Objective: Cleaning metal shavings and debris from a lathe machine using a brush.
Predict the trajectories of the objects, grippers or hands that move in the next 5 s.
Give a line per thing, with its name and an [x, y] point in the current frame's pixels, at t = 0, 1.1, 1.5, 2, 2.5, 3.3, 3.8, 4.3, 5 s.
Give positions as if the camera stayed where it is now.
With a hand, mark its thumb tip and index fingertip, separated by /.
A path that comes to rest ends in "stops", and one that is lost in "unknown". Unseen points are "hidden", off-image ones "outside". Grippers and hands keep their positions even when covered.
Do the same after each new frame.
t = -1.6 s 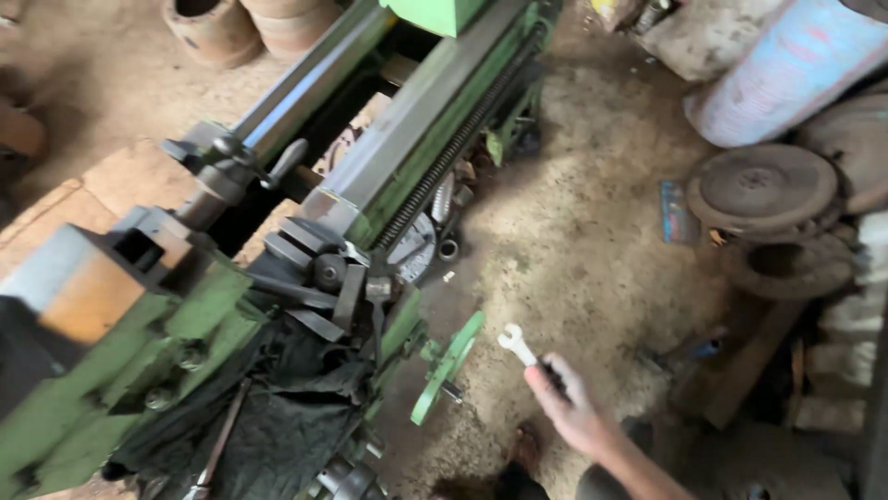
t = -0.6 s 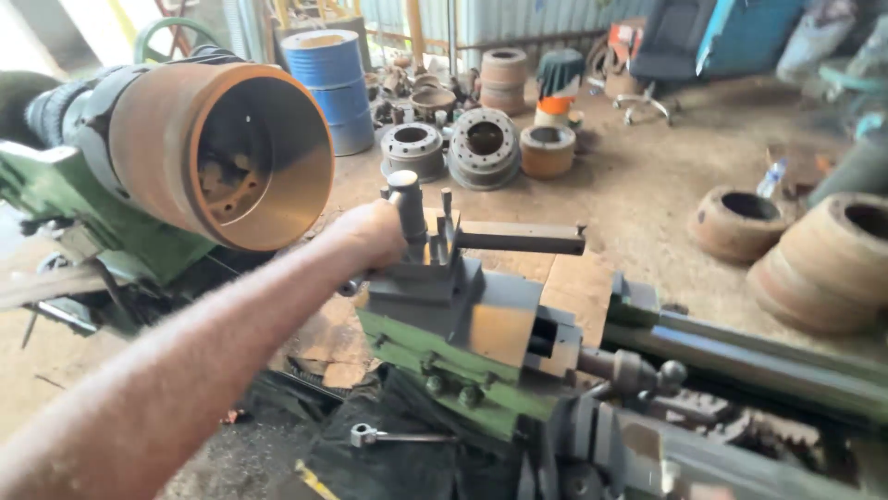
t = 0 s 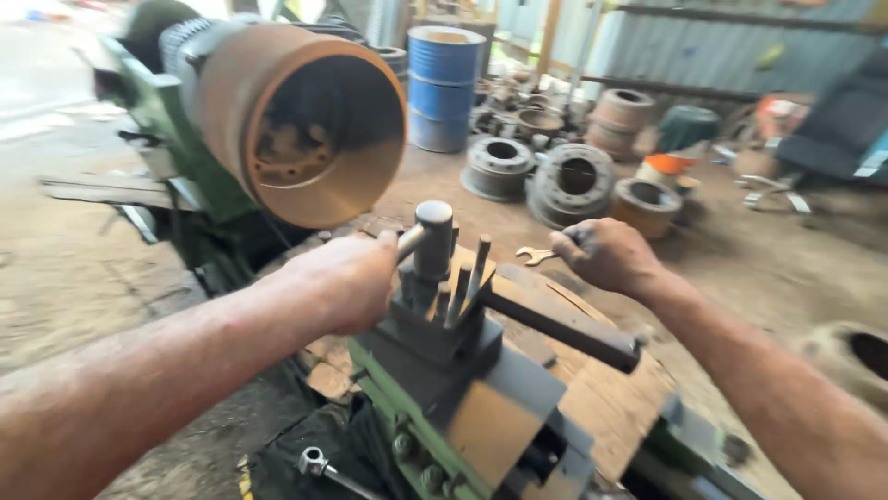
silver open-end wrench: [562, 249] [507, 218] [552, 239] [578, 224] [523, 236] [523, 238] [534, 194] [497, 210] [540, 213]
left hand: [376, 289]/[379, 257] [432, 284]/[428, 260] [452, 281]/[438, 255] [446, 279]/[434, 260] [453, 276]/[441, 251] [438, 270]/[438, 254] [448, 268]/[443, 254] [449, 279]/[442, 256] [443, 276]/[436, 258]
right hand: [552, 236]/[559, 247] [504, 217]/[505, 224] [546, 235]/[558, 253] [582, 249]/[579, 244] [517, 235]/[522, 230] [519, 233]/[523, 228] [529, 204]/[532, 216] [488, 209]/[503, 220] [522, 214]/[521, 225]

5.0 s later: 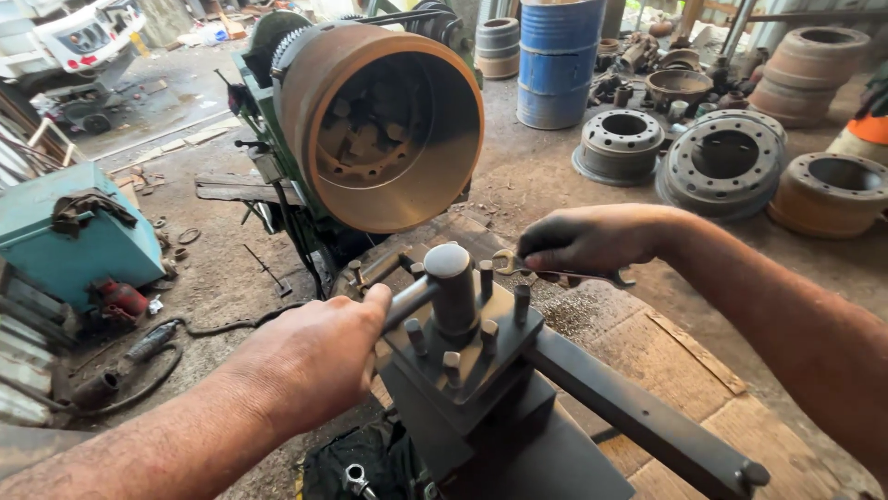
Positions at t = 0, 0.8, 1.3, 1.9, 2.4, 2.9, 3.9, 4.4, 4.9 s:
silver open-end wrench: [558, 269] [576, 308] [576, 346] [557, 351] [576, 275] [563, 269] [547, 269] [554, 271] [556, 264]
left hand: [357, 349]/[369, 315] [365, 340]/[382, 308] [404, 339]/[373, 315] [401, 336]/[379, 311] [401, 333]/[381, 304] [394, 332]/[386, 305] [403, 316]/[391, 289] [408, 312]/[393, 288] [377, 310]/[388, 294]
right hand: [527, 268]/[532, 278] [535, 299]/[567, 325] [534, 323]/[576, 352] [528, 319]/[550, 360] [566, 289]/[572, 282] [554, 278]/[554, 278] [528, 283]/[561, 279] [526, 283]/[562, 283] [532, 277]/[575, 274]

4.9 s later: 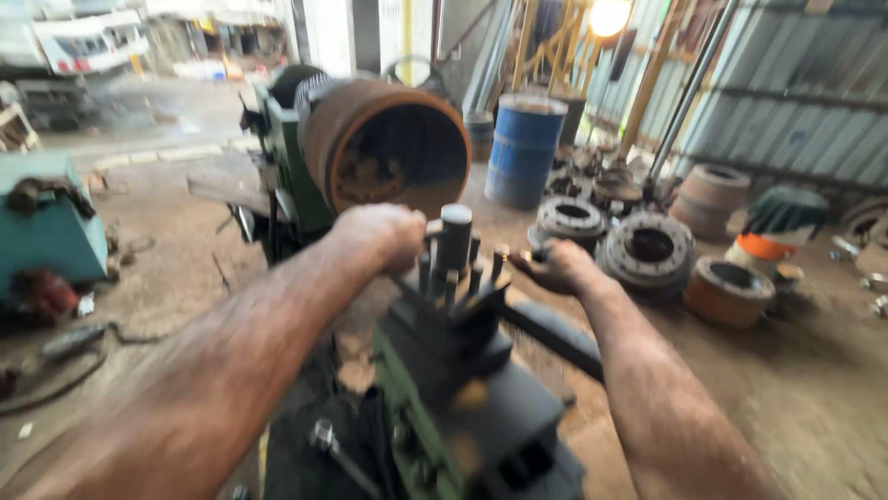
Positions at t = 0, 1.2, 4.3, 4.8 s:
left hand: [407, 251]/[411, 246] [412, 254]/[426, 246] [442, 260]/[454, 246] [444, 240]/[443, 233]

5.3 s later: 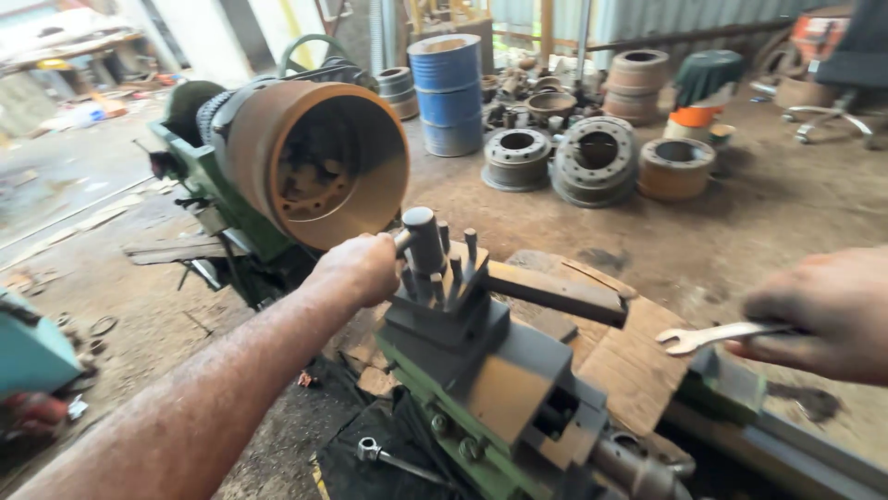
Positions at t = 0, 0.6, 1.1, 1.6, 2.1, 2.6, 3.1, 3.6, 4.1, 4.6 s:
silver open-end wrench: [735, 332] [485, 202] [464, 209] [491, 178] [459, 205] [455, 202] [451, 184] [499, 205] [497, 226] [501, 234]
left hand: [392, 268]/[384, 264] [401, 256]/[383, 254] [404, 262]/[390, 261] [406, 256]/[395, 254] [413, 257]/[399, 254] [418, 257]/[401, 256] [417, 258]/[398, 256] [407, 262]/[392, 260] stops
right hand: [718, 341]/[763, 333] [474, 201]/[508, 217] [452, 210]/[485, 219] [483, 203]/[508, 198] [450, 225]/[453, 220] [452, 215]/[456, 225] [447, 193]/[447, 201] [492, 207]/[511, 217] [490, 226]/[504, 240] [487, 237]/[506, 244]

